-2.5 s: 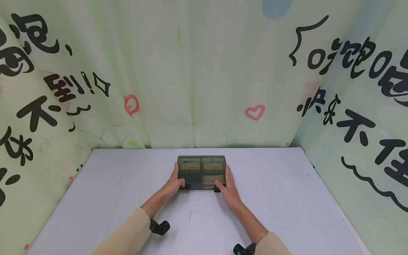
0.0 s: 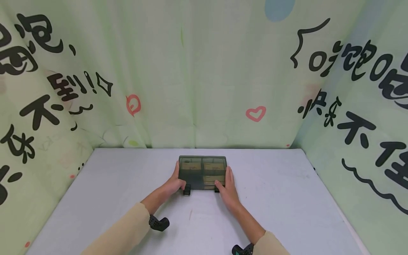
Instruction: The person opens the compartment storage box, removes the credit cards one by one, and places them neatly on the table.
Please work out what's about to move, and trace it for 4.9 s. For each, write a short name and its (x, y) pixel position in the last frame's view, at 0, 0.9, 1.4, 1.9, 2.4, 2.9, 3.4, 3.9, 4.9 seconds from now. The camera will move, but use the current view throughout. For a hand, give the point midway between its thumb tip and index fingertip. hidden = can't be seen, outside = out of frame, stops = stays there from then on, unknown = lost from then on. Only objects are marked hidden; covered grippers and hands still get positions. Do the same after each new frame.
right hand: (227, 172) (227, 172) (228, 174) (229, 176) (229, 175) (229, 174) (230, 172) (231, 168) (231, 161)

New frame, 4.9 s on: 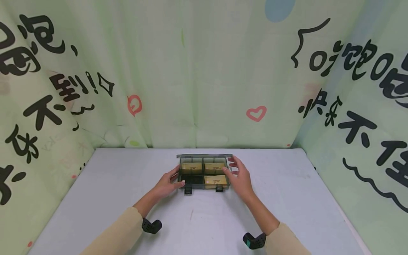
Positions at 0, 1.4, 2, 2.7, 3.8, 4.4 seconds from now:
translucent gray compartment storage box: (204, 171) (204, 168) (203, 166) (204, 163) stops
right hand: (232, 161) (232, 153) (232, 150) unknown

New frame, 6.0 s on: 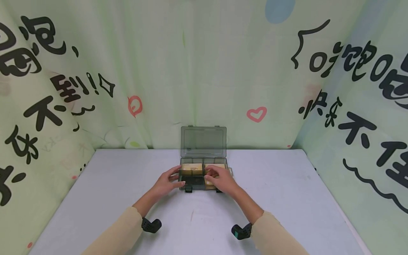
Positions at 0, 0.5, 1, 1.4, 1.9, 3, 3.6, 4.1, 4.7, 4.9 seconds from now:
black credit card: (193, 181) (193, 181) (193, 181) (193, 181) (193, 181) (193, 180) (194, 178) (195, 175) (200, 170) (201, 169)
right hand: (210, 172) (206, 175) (205, 175) (203, 176) (202, 177) (206, 176) (206, 175) (209, 171) (214, 168) (215, 167)

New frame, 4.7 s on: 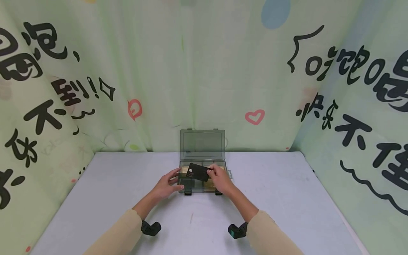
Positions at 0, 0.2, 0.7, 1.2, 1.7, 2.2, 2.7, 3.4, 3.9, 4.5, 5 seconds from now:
black credit card: (199, 172) (200, 172) (203, 171) (204, 170) (207, 168) (209, 168) (214, 168) (222, 168) (227, 165) (232, 165) (237, 164)
right hand: (213, 170) (214, 169) (217, 169) (219, 168) (220, 167) (223, 165) (227, 163) (236, 164) (240, 163) (246, 162) (251, 161)

